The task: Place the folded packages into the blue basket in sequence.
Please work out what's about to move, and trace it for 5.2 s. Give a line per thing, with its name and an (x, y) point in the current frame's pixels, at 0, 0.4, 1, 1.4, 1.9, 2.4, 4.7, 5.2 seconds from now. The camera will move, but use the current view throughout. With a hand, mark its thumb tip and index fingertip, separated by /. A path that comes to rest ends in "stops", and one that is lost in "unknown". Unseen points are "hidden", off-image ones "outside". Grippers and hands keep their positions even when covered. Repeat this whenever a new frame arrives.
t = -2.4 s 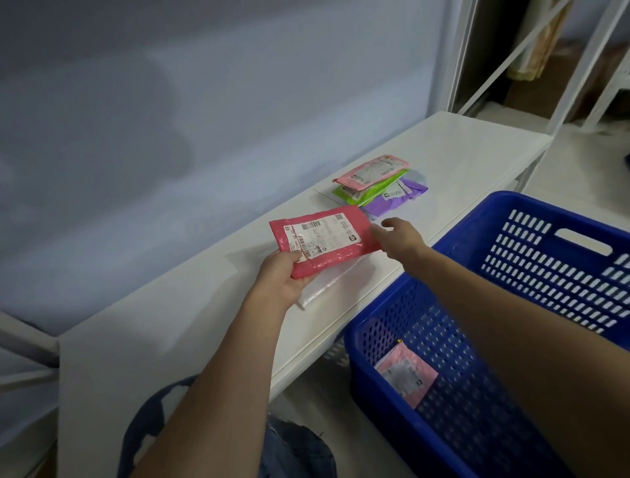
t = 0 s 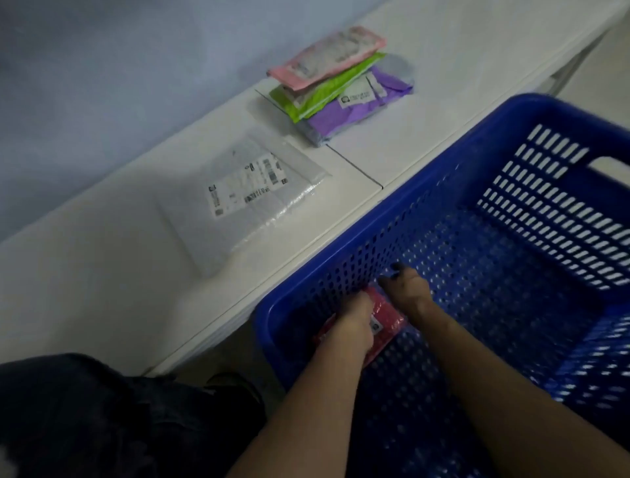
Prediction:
red mailer bag: (372, 325) (357, 334) (357, 334) (357, 334) (357, 334) (357, 334) hidden hidden
white bubble mailer: (241, 197) (241, 197) (241, 197) (221, 190) (230, 198) (316, 265) (369, 343) (378, 367)
left hand: (365, 293)/(368, 297) (335, 253)/(338, 251) (208, 238)/(202, 232) (189, 225)/(175, 209) (169, 229)/(174, 214) (269, 281)/(277, 269) (341, 322)/(347, 329) (383, 278)/(390, 281)
right hand: (380, 275)/(392, 267) (392, 220)/(407, 202) (297, 193)/(313, 171) (299, 171)/(315, 152) (317, 186)/(325, 180) (418, 242)/(419, 233) (397, 313)/(411, 299) (387, 275)/(393, 273)

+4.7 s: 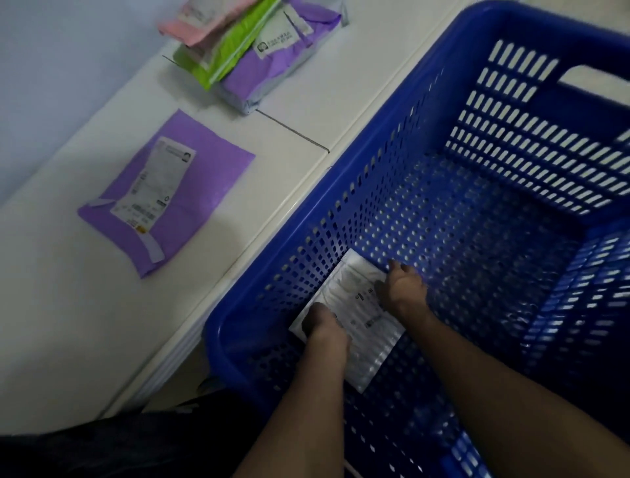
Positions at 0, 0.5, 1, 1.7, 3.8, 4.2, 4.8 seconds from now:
white bubble mailer: (354, 317) (373, 353) stops
flat purple mailer bag: (165, 190) (165, 190) (165, 190) (167, 186) (360, 309) (356, 311) (351, 314)
left hand: (320, 305)/(330, 308) (347, 259)/(356, 259) (117, 249)/(140, 239) (108, 229)/(121, 216) unknown
right hand: (378, 281)/(391, 263) (354, 252)/(361, 247) (244, 208)/(255, 179) (203, 155)/(237, 139) (385, 276)/(394, 280) unknown

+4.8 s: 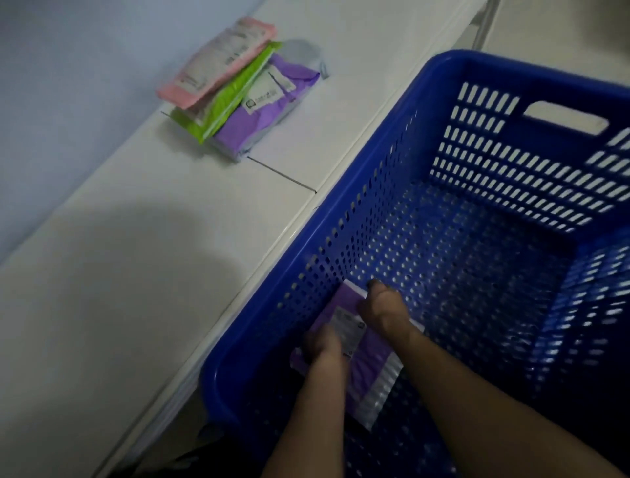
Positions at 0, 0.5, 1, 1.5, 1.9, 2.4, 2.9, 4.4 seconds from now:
pink mailer bag: (218, 62) (218, 62) (218, 62) (218, 62) (218, 62) (201, 64) (154, 134) (93, 215)
green mailer bag: (226, 101) (226, 101) (226, 101) (226, 101) (226, 101) (220, 102) (184, 175) (168, 237)
purple mailer bag with wrinkled label: (264, 103) (264, 103) (264, 103) (264, 103) (264, 103) (249, 115) (220, 185) (225, 252)
gray package with yellow sticker: (302, 56) (302, 56) (302, 56) (302, 56) (302, 56) (289, 59) (260, 117) (277, 201)
left hand: (332, 330)/(331, 334) (296, 243)/(295, 254) (180, 179)/(188, 192) (143, 109)/(175, 140) (130, 120)/(173, 124) (138, 108)/(182, 87) (99, 183)/(144, 153) (112, 252)/(112, 218)
right hand: (359, 304)/(367, 293) (379, 255)/(384, 236) (283, 168)/(297, 140) (267, 38)/(289, 44) outside/(308, 36) (295, 27)/(298, 68) (262, 96)/(268, 137) (196, 141)/(210, 155)

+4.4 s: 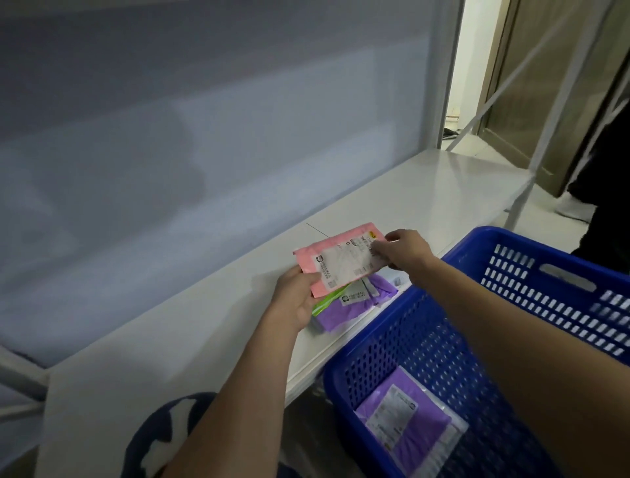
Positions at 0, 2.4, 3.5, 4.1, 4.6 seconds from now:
pink mailer bag: (343, 259) (398, 397) (389, 389) stops
green mailer bag: (330, 299) (330, 299) (330, 299) (322, 277) (326, 268)
left hand: (320, 280)/(324, 265) (379, 390)/(390, 395) (313, 313)/(326, 323) (291, 286)/(294, 286) (300, 281)/(298, 276)
right hand: (375, 243)/(378, 249) (407, 370)/(416, 370) (375, 257)/(377, 265) (348, 256)/(349, 257) (361, 261)/(363, 257)

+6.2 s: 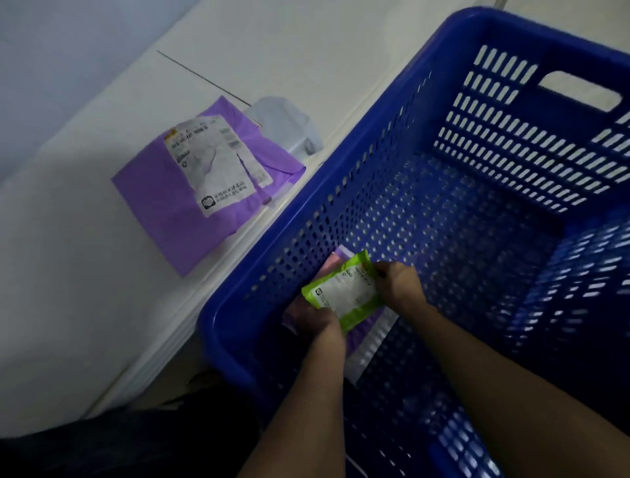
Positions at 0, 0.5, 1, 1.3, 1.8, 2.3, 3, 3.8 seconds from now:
green mailer bag: (345, 291) (327, 294) (326, 295) (333, 295) (267, 412) stops
purple mailer bag with wrinkled label: (207, 182) (207, 182) (207, 182) (207, 182) (207, 182) (182, 182) (200, 174) (282, 237)
left hand: (315, 308)/(310, 303) (303, 311)/(284, 314) (309, 305)/(313, 308) (322, 274)/(327, 272) (220, 226)/(227, 223) (112, 248)/(128, 258) (127, 174)/(140, 185) (199, 256)/(198, 232)
right hand: (381, 275)/(371, 269) (346, 277)/(343, 264) (342, 283)/(340, 265) (345, 267)/(361, 246) (304, 189)/(306, 191) (239, 128)/(246, 137) (224, 138)/(248, 151) (338, 208)/(342, 214)

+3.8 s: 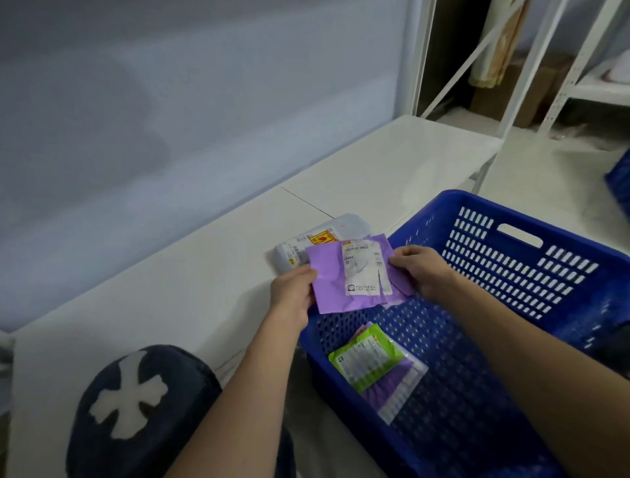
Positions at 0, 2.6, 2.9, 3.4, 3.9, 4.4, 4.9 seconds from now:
purple mailer bag with wrinkled label: (358, 273) (377, 359) stops
gray package with yellow sticker: (321, 241) (321, 241) (321, 241) (324, 243) (332, 246) (384, 276) (393, 302)
left hand: (318, 275)/(315, 266) (349, 332)/(359, 336) (372, 281)/(375, 289) (274, 216)/(286, 230) (260, 236)/(297, 243) (310, 271)/(341, 275) (331, 302)/(356, 309)
right hand: (388, 262)/(391, 263) (385, 316)/(393, 311) (379, 272)/(389, 283) (356, 220)/(369, 214) (372, 209)/(369, 232) (445, 245)/(421, 264) (458, 269)/(431, 283)

